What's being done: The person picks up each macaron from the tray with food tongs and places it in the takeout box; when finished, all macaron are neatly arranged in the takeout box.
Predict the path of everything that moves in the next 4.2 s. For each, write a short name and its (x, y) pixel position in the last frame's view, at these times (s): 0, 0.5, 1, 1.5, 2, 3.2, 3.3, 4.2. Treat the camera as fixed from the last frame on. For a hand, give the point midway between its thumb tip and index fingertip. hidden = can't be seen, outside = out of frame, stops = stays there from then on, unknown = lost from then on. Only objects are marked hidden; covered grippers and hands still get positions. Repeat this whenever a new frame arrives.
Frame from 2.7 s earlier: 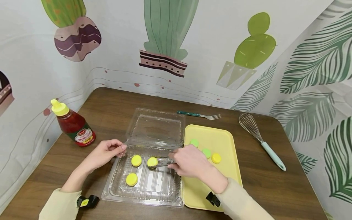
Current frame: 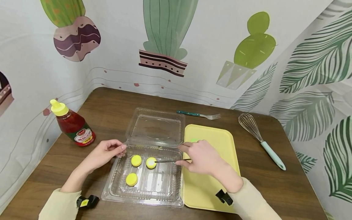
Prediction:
metal food tongs: (174, 155) (192, 145) (205, 139) (208, 141) (209, 145) (209, 145) (209, 145) (211, 143)
right hand: (178, 157) (193, 149) (208, 143) (211, 146) (211, 150) (211, 150) (211, 150) (215, 148)

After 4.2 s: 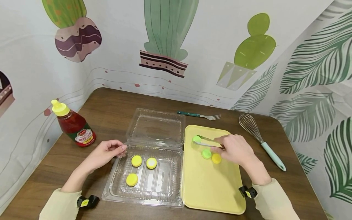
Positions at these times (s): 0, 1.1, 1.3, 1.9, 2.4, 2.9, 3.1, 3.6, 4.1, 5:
metal food tongs: (211, 143) (203, 140) (199, 141) (189, 149) (181, 156) (174, 163) (172, 166) (167, 172) (163, 176) (161, 178)
green macaron: (197, 139) (188, 137) (184, 140) (173, 148) (166, 156) (160, 164) (158, 167) (154, 174) (150, 178) (149, 181)
right hand: (215, 149) (209, 146) (204, 146) (195, 153) (187, 160) (180, 166) (177, 168) (176, 176) (173, 180) (171, 182)

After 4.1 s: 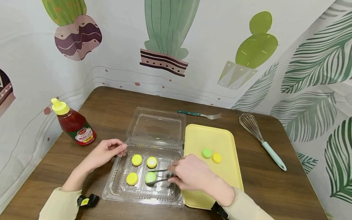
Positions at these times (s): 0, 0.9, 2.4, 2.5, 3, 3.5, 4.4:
metal food tongs: (163, 175) (162, 177) (169, 171) (170, 170) (178, 163) (188, 157) (212, 149)
right hand: (174, 179) (172, 181) (174, 174) (175, 173) (182, 166) (192, 159) (215, 154)

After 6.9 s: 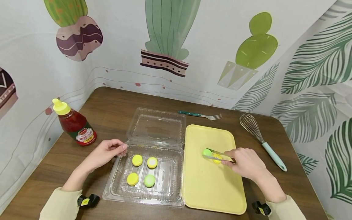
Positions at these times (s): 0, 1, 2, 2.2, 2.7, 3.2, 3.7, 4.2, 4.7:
metal food tongs: (221, 156) (221, 154) (218, 150) (216, 150) (212, 150) (205, 151) (196, 157) (190, 163) (184, 169)
green macaron: (207, 153) (207, 150) (203, 147) (201, 146) (196, 147) (189, 149) (180, 156) (175, 162) (170, 170)
right hand: (225, 162) (224, 158) (222, 156) (220, 154) (215, 154) (209, 154) (201, 160) (195, 166) (192, 174)

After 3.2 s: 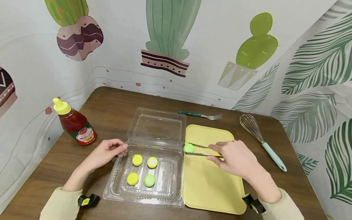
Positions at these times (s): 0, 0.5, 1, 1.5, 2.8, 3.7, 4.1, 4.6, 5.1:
metal food tongs: (205, 151) (196, 157) (190, 163) (184, 169) (177, 178) stops
green macaron: (189, 149) (180, 155) (175, 162) (170, 170) (165, 181) stops
right hand: (209, 154) (201, 160) (195, 166) (192, 174) (185, 182) stops

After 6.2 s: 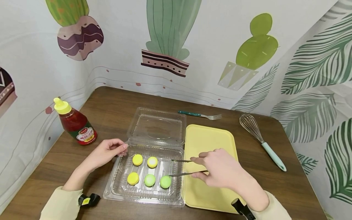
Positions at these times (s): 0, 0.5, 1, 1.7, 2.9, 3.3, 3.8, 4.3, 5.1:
metal food tongs: (188, 167) (200, 161) (216, 154) (227, 156) (230, 160) (230, 160) (231, 159) (230, 156) (222, 153)
yellow macaron: (217, 158) (217, 158) (217, 158) (217, 158) (217, 158) (217, 157) (217, 156) (215, 154) (206, 151)
right hand: (193, 170) (204, 163) (221, 157) (231, 159) (235, 164) (235, 163) (236, 162) (234, 160) (226, 156)

